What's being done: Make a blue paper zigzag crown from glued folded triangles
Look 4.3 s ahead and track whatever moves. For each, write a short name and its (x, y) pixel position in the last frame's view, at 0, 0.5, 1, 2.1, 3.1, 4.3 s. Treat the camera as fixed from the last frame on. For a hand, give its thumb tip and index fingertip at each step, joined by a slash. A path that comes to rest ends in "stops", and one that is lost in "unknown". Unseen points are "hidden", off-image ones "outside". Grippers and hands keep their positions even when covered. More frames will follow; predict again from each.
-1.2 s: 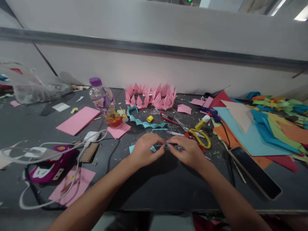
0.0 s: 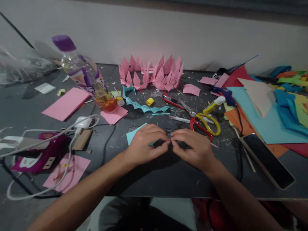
small light blue paper square: (170, 137) (172, 134) (166, 130) (167, 141) (170, 139) (168, 138)
left hand: (169, 141)/(169, 144) (165, 138)/(165, 140) (159, 127)/(160, 128) (159, 138)/(160, 142) (169, 143)/(168, 146) (164, 140)/(165, 142)
right hand: (175, 140)/(171, 143) (180, 133)/(178, 133) (177, 132)/(179, 129) (174, 140)/(173, 145) (176, 139)/(174, 142) (172, 138)/(170, 138)

